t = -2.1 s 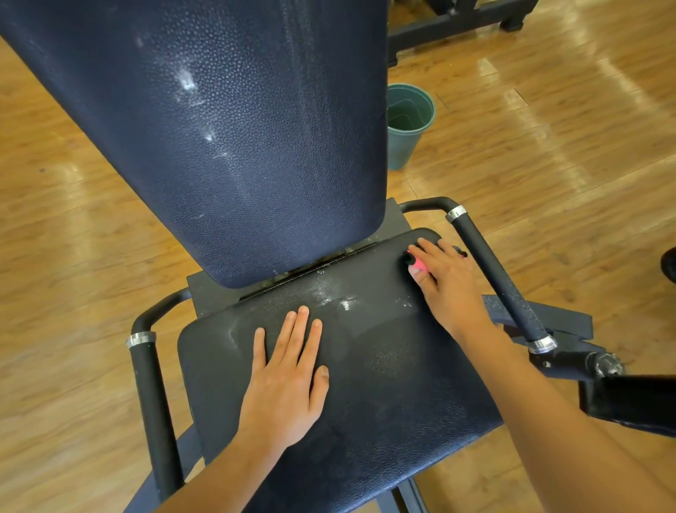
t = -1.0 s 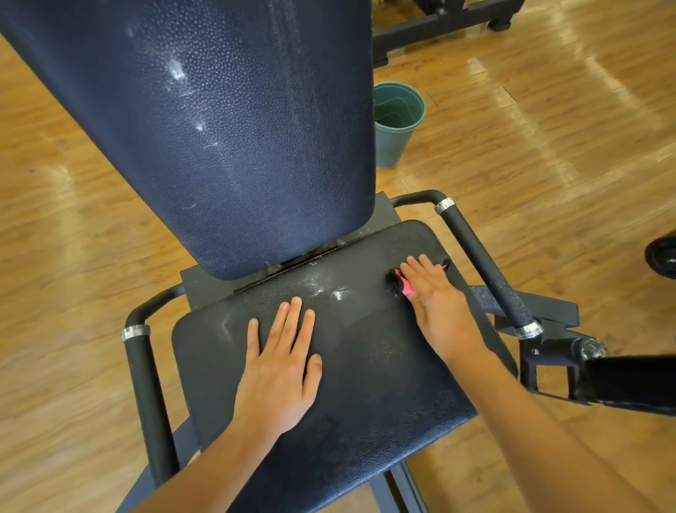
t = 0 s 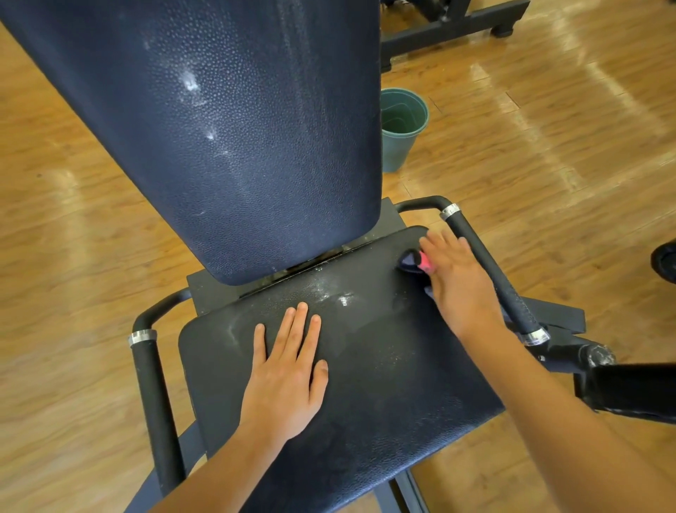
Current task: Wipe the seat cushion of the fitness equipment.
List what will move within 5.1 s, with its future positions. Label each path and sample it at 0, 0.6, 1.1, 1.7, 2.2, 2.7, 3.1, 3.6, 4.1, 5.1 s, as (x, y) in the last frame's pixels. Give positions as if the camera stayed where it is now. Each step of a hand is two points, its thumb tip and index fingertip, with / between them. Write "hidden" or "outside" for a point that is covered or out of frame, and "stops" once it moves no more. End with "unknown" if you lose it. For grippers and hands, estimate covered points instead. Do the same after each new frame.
pink and gray cleaning cloth: (420, 263) (413, 251) (409, 260) (402, 248) (385, 258) (341, 273) (304, 317) (303, 311) (377, 248) (293, 303)
left hand: (317, 360)/(310, 320) (317, 361)/(309, 320) (318, 361)/(310, 320) (318, 361)/(309, 320) (318, 361)/(310, 320) (288, 405)/(270, 362) (286, 417)/(266, 374) (287, 417)/(266, 374) (286, 416)/(265, 373) (293, 420)/(270, 375)
right hand: (431, 281)/(426, 249) (416, 268)/(415, 239) (420, 256)/(416, 241) (409, 247)/(398, 257) (394, 251)/(387, 253) (344, 273)/(340, 253) (285, 322)/(285, 308) (281, 331)/(282, 314) (373, 249)/(373, 253) (278, 302)/(284, 302)

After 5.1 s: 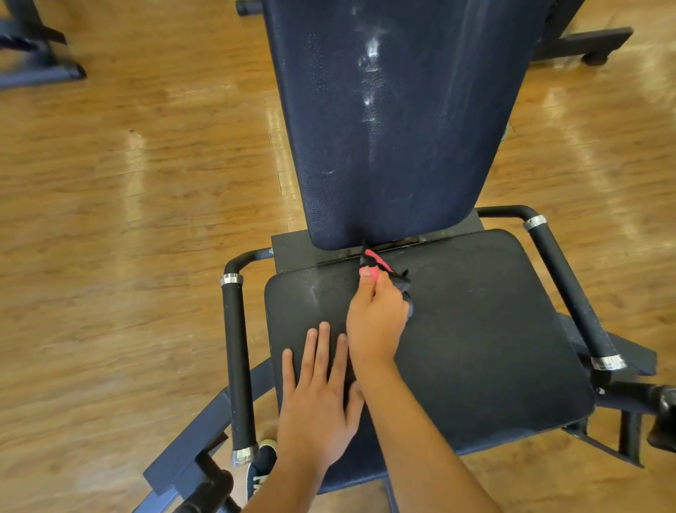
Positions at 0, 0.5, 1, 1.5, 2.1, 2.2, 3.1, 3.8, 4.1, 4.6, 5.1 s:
pink and gray cleaning cloth: (380, 274) (347, 271) (332, 284) (335, 285) (310, 299) (308, 298) (303, 275) (496, 234) (438, 251) (418, 255) (480, 242)
left hand: (356, 383)/(339, 339) (354, 381)/(339, 338) (356, 381)/(342, 339) (353, 391)/(343, 361) (343, 377)/(318, 340) (349, 386)/(334, 349) (353, 391)/(339, 349) (354, 379)/(337, 338) (352, 382)/(337, 338) (353, 378)/(339, 338) (349, 335)/(329, 295)
right hand: (373, 268)/(367, 274) (346, 265)/(343, 257) (337, 282)/(331, 286) (315, 295)/(322, 276) (294, 307)/(300, 285) (299, 302)/(297, 294) (305, 286)/(305, 279) (500, 227)/(490, 230) (412, 253)/(411, 251) (407, 251)/(407, 239) (492, 238)/(490, 240)

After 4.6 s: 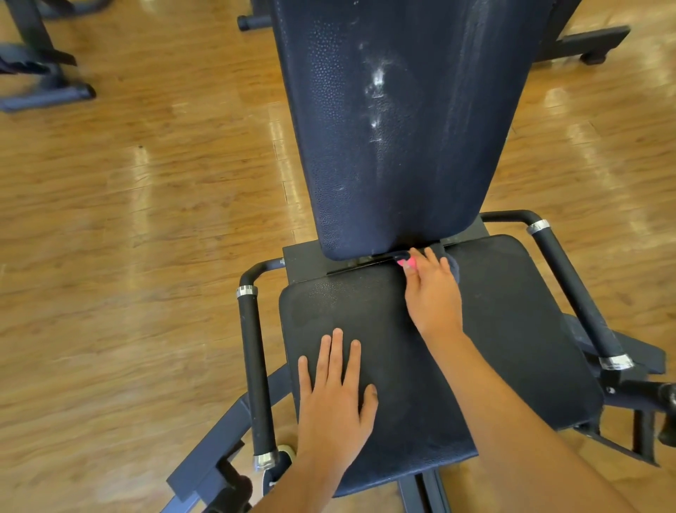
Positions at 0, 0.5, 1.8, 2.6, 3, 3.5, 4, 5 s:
pink and gray cleaning cloth: (426, 263) (486, 248) (330, 275) (431, 268) (360, 275) (352, 283) (467, 261) (401, 277)
left hand: (367, 383)/(352, 345) (361, 342)/(341, 304) (366, 350)/(345, 311) (361, 345)/(341, 308) (363, 350)/(338, 310) (366, 354)/(341, 306) (362, 344)/(342, 307) (350, 367)/(327, 326)
right hand: (415, 260)/(414, 247) (497, 245)/(495, 246) (350, 281)/(340, 265) (400, 274)/(403, 260) (348, 288)/(339, 272) (340, 295)/(337, 276) (501, 243)/(479, 258) (377, 282)/(376, 280)

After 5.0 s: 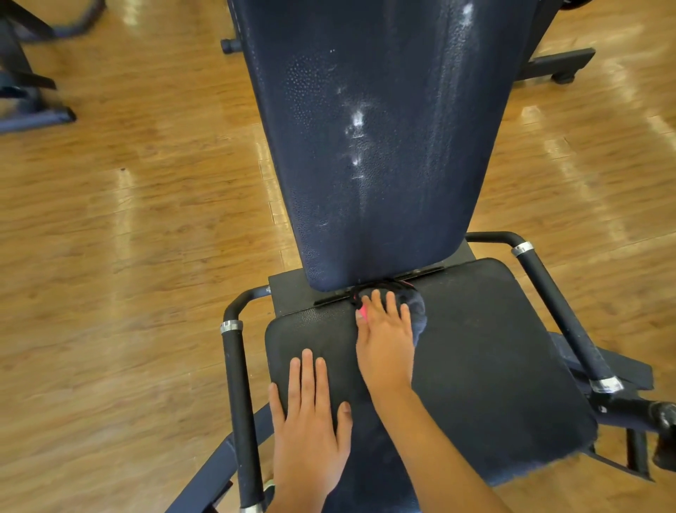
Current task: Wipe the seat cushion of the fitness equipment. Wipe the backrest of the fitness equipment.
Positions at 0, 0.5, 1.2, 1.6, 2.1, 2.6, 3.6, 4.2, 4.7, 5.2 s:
pink and gray cleaning cloth: (389, 307) (374, 305) (462, 266) (398, 304) (403, 329) (399, 323) (429, 166) (407, 181) (471, 199) (409, 233)
left hand: (340, 404)/(315, 360) (338, 405)/(315, 363) (339, 407)/(316, 362) (343, 410)/(317, 360) (346, 424)/(324, 370) (304, 404)/(322, 351) (336, 342)/(306, 311) stops
right hand: (364, 314)/(364, 310) (366, 308)/(358, 306) (460, 269)/(449, 277) (371, 313)/(371, 295) (365, 381)/(368, 346) (392, 326)/(387, 317) (394, 186)/(416, 149) (383, 206)/(396, 175) (467, 206)/(480, 184) (395, 261)/(389, 224)

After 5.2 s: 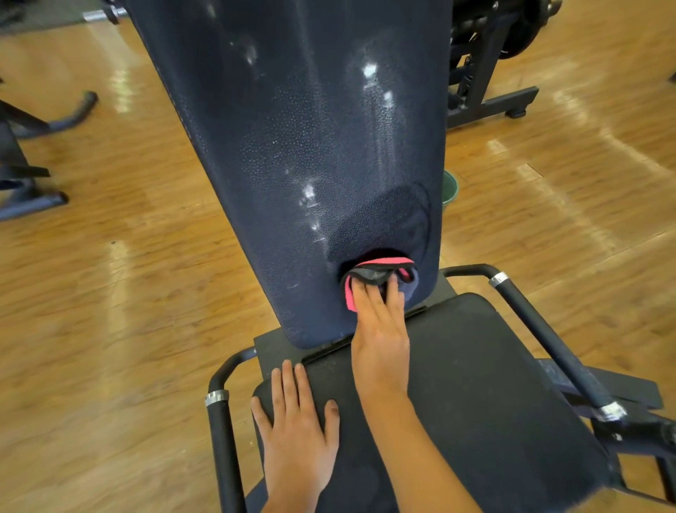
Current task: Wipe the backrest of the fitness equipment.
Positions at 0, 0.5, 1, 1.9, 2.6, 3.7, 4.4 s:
pink and gray cleaning cloth: (380, 281) (421, 255) (419, 266) (390, 275) (413, 286) (394, 289) (404, 293)
right hand: (370, 310)/(360, 275) (389, 278)/(400, 248) (422, 284)/(433, 248) (380, 300)/(377, 274) (385, 296)/(388, 275) (369, 302)/(388, 285) (375, 302)/(385, 286)

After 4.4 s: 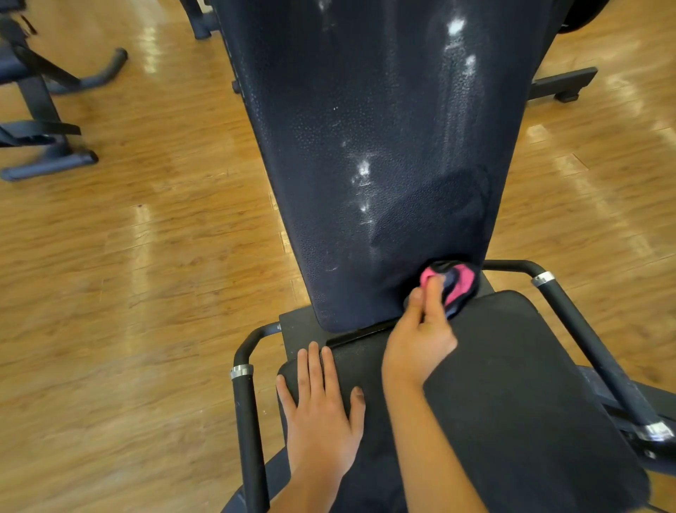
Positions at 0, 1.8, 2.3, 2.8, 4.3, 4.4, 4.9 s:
pink and gray cleaning cloth: (447, 287) hidden hidden (398, 248) (518, 191) (518, 158) (414, 215)

